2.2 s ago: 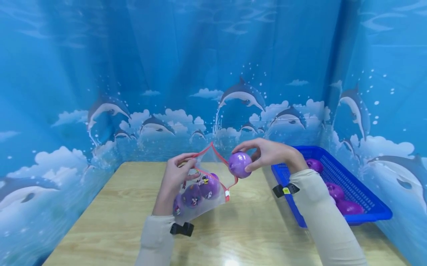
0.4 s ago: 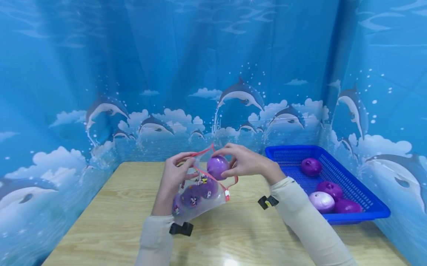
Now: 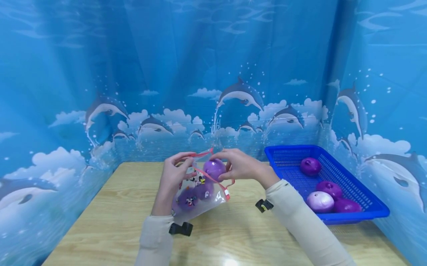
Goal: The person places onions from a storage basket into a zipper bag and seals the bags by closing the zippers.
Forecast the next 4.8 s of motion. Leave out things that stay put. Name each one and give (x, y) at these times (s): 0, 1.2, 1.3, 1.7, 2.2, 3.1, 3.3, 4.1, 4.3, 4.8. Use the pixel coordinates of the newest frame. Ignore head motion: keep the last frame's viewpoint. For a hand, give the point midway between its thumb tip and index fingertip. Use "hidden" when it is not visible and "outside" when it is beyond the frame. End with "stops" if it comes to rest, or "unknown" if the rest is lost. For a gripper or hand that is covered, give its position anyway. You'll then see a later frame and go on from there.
light purple onion: (214, 171) (205, 170) (204, 170) (202, 169) (197, 172) (194, 180) (193, 181) (189, 185) (188, 187) hidden
right hand: (213, 171) (209, 169) (209, 170) (208, 171) (204, 171) (206, 169) (206, 170) (205, 173) (205, 170) (214, 163)

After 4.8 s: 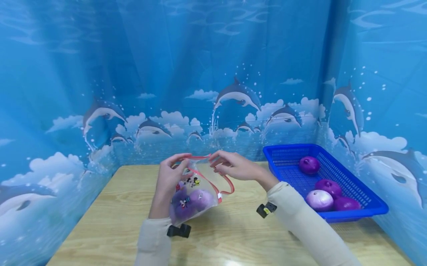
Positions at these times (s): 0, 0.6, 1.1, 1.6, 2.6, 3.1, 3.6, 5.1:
dark purple onion: (309, 165) (309, 165) (309, 165) (309, 165) (309, 165) (307, 166) (306, 167) (300, 173)
right hand: (211, 164) (225, 161) (237, 160) (258, 162) (294, 158) unknown

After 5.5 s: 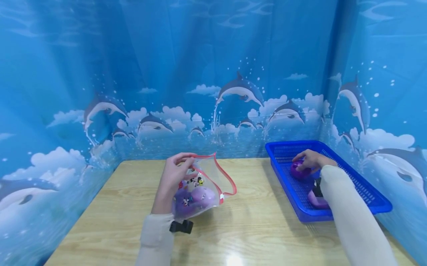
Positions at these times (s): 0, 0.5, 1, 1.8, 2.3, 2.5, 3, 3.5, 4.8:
dark purple onion: (301, 170) (298, 165) (296, 159) (286, 154) (271, 157) (266, 158) (257, 161) (249, 161) (227, 169)
right hand: (296, 166) (294, 161) (292, 154) (283, 149) (268, 152) (263, 153) (254, 156) (246, 158) (222, 167)

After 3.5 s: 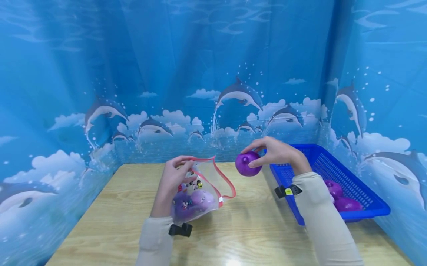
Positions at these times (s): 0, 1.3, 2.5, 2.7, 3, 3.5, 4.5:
dark purple onion: (248, 164) (226, 172) (212, 175) (216, 187) (216, 187) (210, 185) (201, 182)
right hand: (245, 160) (222, 170) (210, 171) (212, 170) (219, 176) (217, 181) (210, 175)

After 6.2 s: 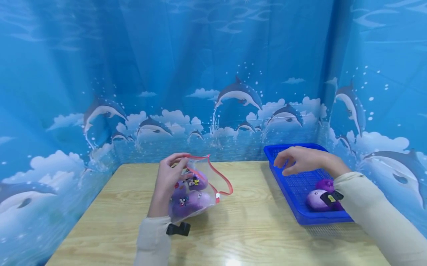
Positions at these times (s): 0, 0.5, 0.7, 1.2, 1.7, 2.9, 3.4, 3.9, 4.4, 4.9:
pale purple-white onion: (319, 200) (319, 200) (319, 200) (318, 201) (313, 202) (303, 178) (283, 173) (261, 174) (248, 173) (239, 174)
right hand: (277, 173) (306, 181) (312, 185) (315, 191) (307, 197) (299, 174) (280, 169) (257, 170) (245, 170) (236, 171)

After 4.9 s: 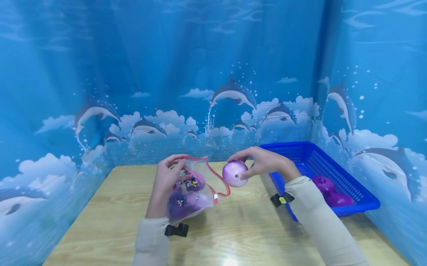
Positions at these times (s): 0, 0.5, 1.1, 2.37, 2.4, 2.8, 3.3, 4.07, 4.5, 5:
pale purple-white onion: (236, 174) (226, 173) (219, 175) (215, 177) (215, 177) (215, 177) (213, 177) (211, 176) stops
right hand: (232, 171) (224, 171) (216, 172) (212, 175) (212, 175) (212, 175) (210, 174) (208, 175) stops

